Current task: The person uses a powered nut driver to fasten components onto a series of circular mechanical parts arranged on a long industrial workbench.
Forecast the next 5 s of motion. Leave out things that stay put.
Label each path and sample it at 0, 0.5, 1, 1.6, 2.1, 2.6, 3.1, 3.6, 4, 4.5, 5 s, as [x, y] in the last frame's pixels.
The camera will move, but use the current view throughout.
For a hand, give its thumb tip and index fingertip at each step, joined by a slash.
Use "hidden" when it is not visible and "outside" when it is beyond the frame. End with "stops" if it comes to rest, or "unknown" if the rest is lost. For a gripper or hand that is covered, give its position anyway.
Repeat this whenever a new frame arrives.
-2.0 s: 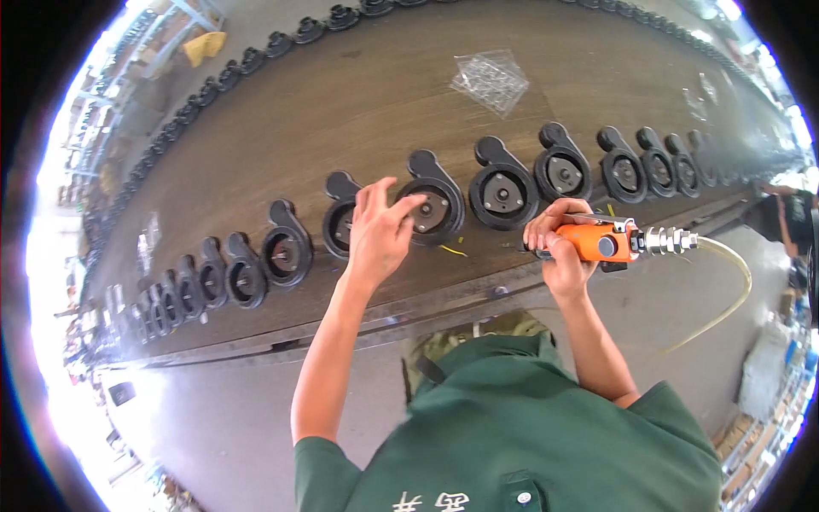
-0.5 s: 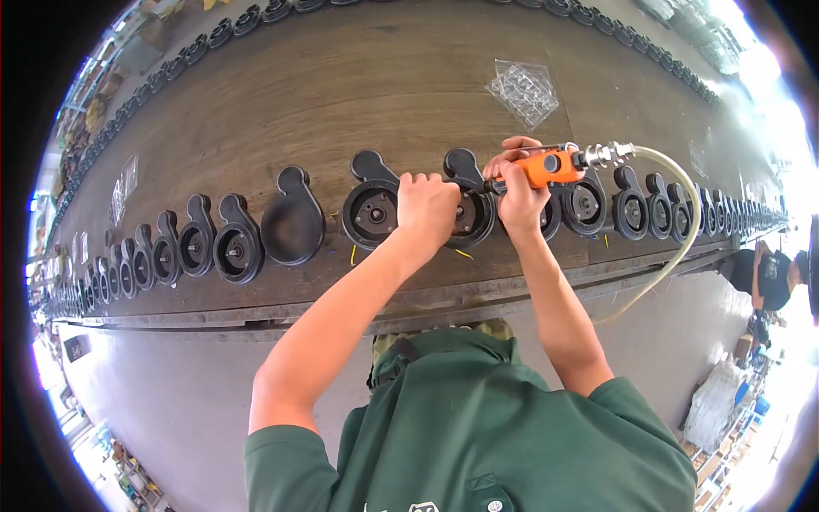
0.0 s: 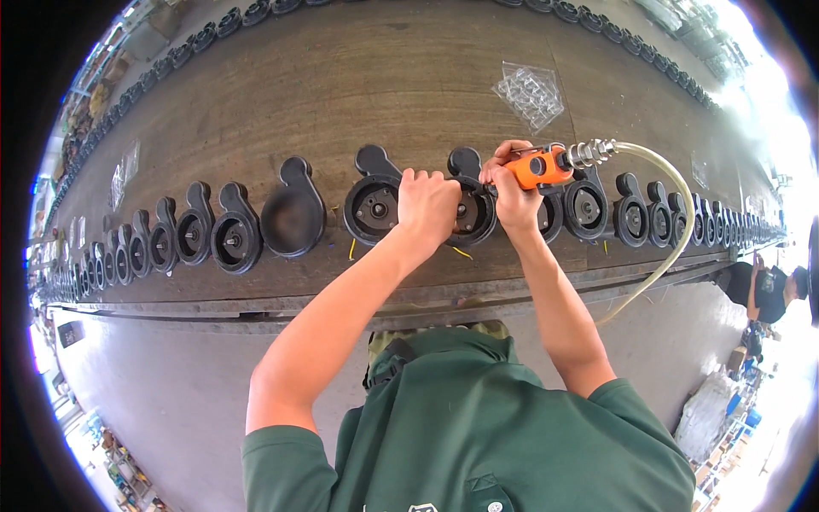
orange pneumatic nut driver: [537, 168] [514, 153] [524, 163] [530, 156] [503, 141] [517, 157] [536, 172] [543, 198] [532, 204] [519, 203] [550, 202]
left hand: [447, 222]/[444, 206] [446, 215]/[444, 204] [444, 216]/[443, 203] [444, 218]/[443, 204] [444, 216]/[444, 203] [443, 215]/[442, 204] [443, 213]/[443, 199] [446, 213]/[445, 197] [444, 210]/[445, 196] [449, 210]/[449, 191] [465, 244]/[427, 225]
right hand: [495, 166]/[499, 152] [473, 161]/[479, 148] [483, 163]/[489, 149] [485, 158]/[491, 145] [466, 158]/[470, 148] [475, 164]/[482, 148] [486, 175]/[494, 159] [498, 198]/[502, 182] [485, 206]/[489, 192] [474, 208]/[478, 191] [497, 192]/[501, 167]

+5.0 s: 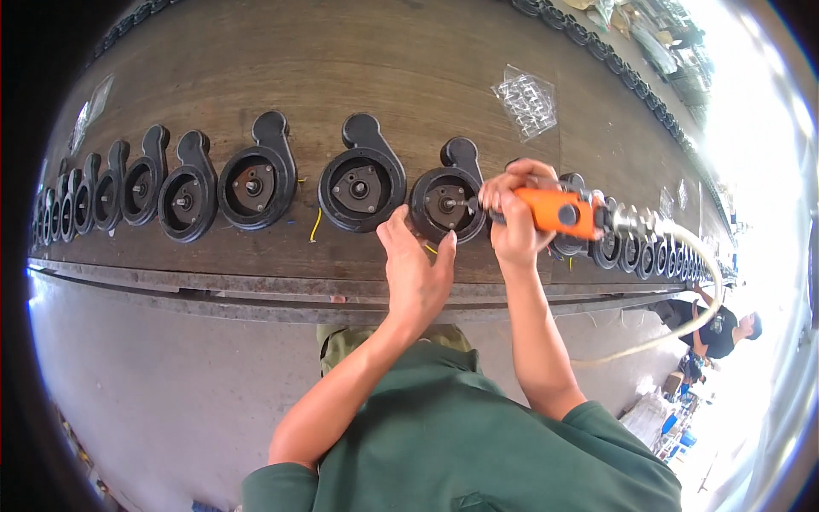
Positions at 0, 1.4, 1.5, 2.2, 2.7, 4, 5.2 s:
orange pneumatic nut driver: [558, 212] [532, 164] [522, 162] [512, 164] [493, 167] [547, 216] [597, 288]
left hand: [449, 241]/[410, 213] [435, 213]/[413, 197] [436, 214]/[413, 198] [435, 214]/[413, 192] [434, 215]/[416, 194] [433, 210]/[418, 194] [476, 251]/[466, 244]
right hand: [504, 191]/[513, 165] [478, 163]/[479, 138] [471, 164]/[473, 139] [460, 165]/[462, 145] [443, 171]/[448, 156] [500, 206]/[506, 187] [568, 258]/[576, 242]

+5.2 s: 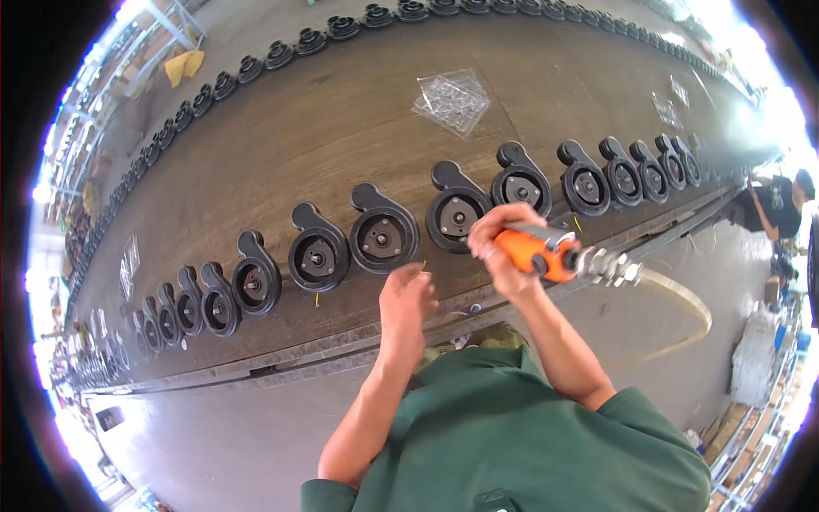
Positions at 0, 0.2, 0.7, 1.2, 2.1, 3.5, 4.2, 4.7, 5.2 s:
orange pneumatic nut driver: [535, 252] [590, 229] [588, 232] [541, 195] [514, 159] [517, 174] [523, 191] [509, 199] [519, 202]
left hand: [425, 267]/[422, 263] [445, 231]/[439, 213] [447, 237]/[435, 213] [454, 237]/[445, 204] [452, 236]/[441, 220] [450, 231]/[443, 217] [451, 231]/[442, 215] [453, 229]/[445, 213] [471, 245]/[445, 243]
right hand: [483, 239]/[485, 219] [545, 222]/[551, 202] [546, 225]/[552, 207] [497, 194]/[503, 177] [471, 166]/[477, 152] [474, 186]/[479, 171] [480, 202]/[485, 188] [470, 213]/[472, 199] [479, 210]/[477, 194]

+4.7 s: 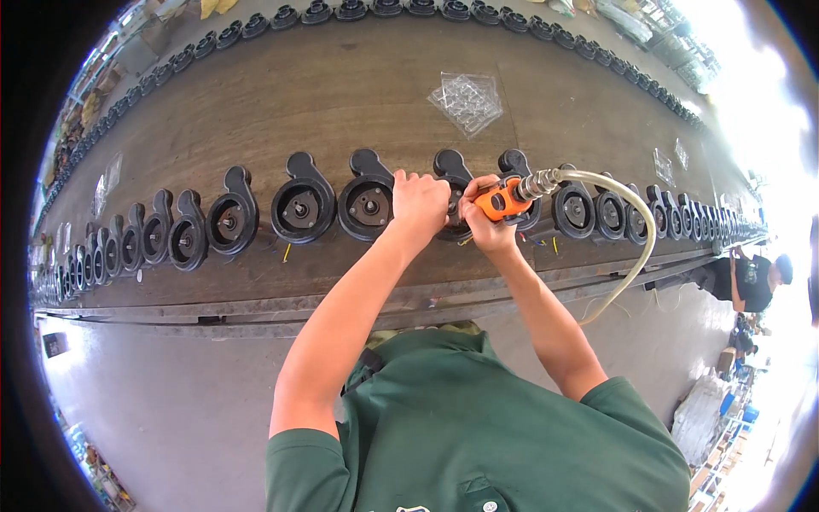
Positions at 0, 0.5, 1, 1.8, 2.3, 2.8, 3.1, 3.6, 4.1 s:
orange pneumatic nut driver: [503, 200] [513, 203] [529, 168] [519, 173] [523, 175] [520, 172] [507, 167] [507, 164] [488, 165]
left hand: [439, 218]/[436, 201] [453, 237]/[427, 230] [459, 224]/[443, 211] [459, 220]/[441, 210] [460, 221]/[441, 208] [460, 222]/[441, 208] [459, 220]/[441, 202] stops
right hand: [462, 204]/[468, 191] [473, 202]/[475, 186] [492, 167]/[494, 150] [481, 172]/[484, 155] [486, 173]/[489, 156] [481, 172]/[483, 156] [469, 173]/[473, 160] [466, 166]/[472, 151] [449, 174]/[450, 157]

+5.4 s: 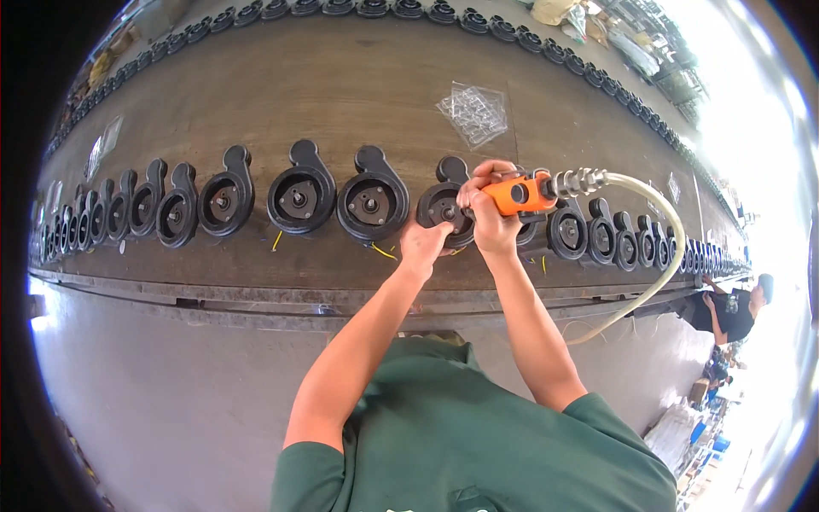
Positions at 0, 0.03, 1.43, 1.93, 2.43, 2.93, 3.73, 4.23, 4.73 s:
orange pneumatic nut driver: [520, 195] [521, 197] [527, 263] [613, 286] [606, 274] [603, 260] [582, 206] [582, 195] [565, 188]
left hand: [453, 224]/[439, 207] [450, 226]/[439, 209] [444, 231]/[433, 212] [499, 237]/[494, 230] [486, 220]/[490, 197] [492, 229]/[501, 198] [486, 230]/[486, 212] stops
right hand: [468, 187]/[477, 169] [473, 191]/[482, 174] [481, 232]/[496, 218] [587, 264]/[597, 253] [581, 262]/[589, 250] [574, 244]/[583, 233] [552, 196]/[558, 185] [550, 185]/[558, 176] [533, 184]/[540, 177]

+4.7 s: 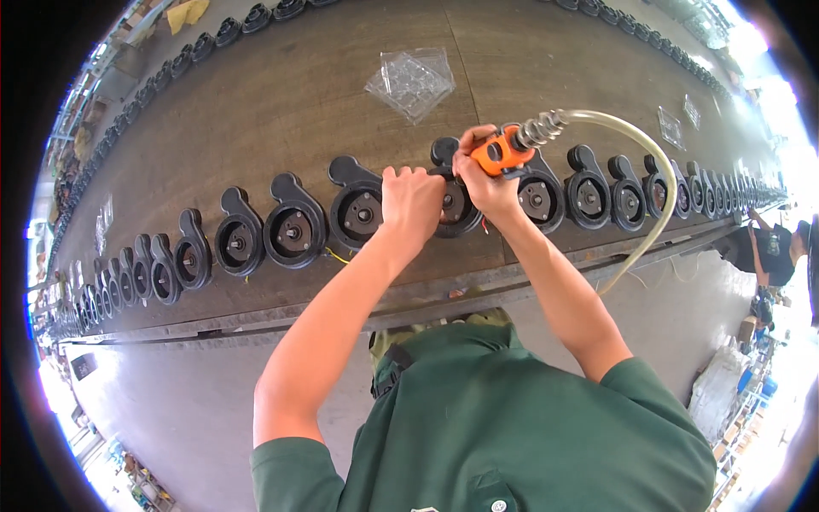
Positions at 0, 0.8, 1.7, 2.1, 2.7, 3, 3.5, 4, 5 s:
orange pneumatic nut driver: [502, 151] [522, 164] [517, 176] [513, 184] [506, 189] [527, 148] [515, 148] [503, 151] [494, 130]
left hand: [436, 216]/[428, 199] [435, 211]/[427, 196] [435, 210]/[430, 192] [436, 209]/[430, 191] [437, 206]/[429, 192] [435, 210]/[430, 195] [434, 207]/[433, 193] [441, 235]/[427, 232] [440, 210]/[425, 195]
right hand: [455, 158]/[463, 146] [472, 168]/[479, 153] [470, 185]/[476, 167] [463, 191]/[468, 175] [464, 194]/[462, 174] [484, 152]/[485, 134] [469, 154]/[473, 137] [458, 161]/[462, 148] [456, 147]/[457, 132]

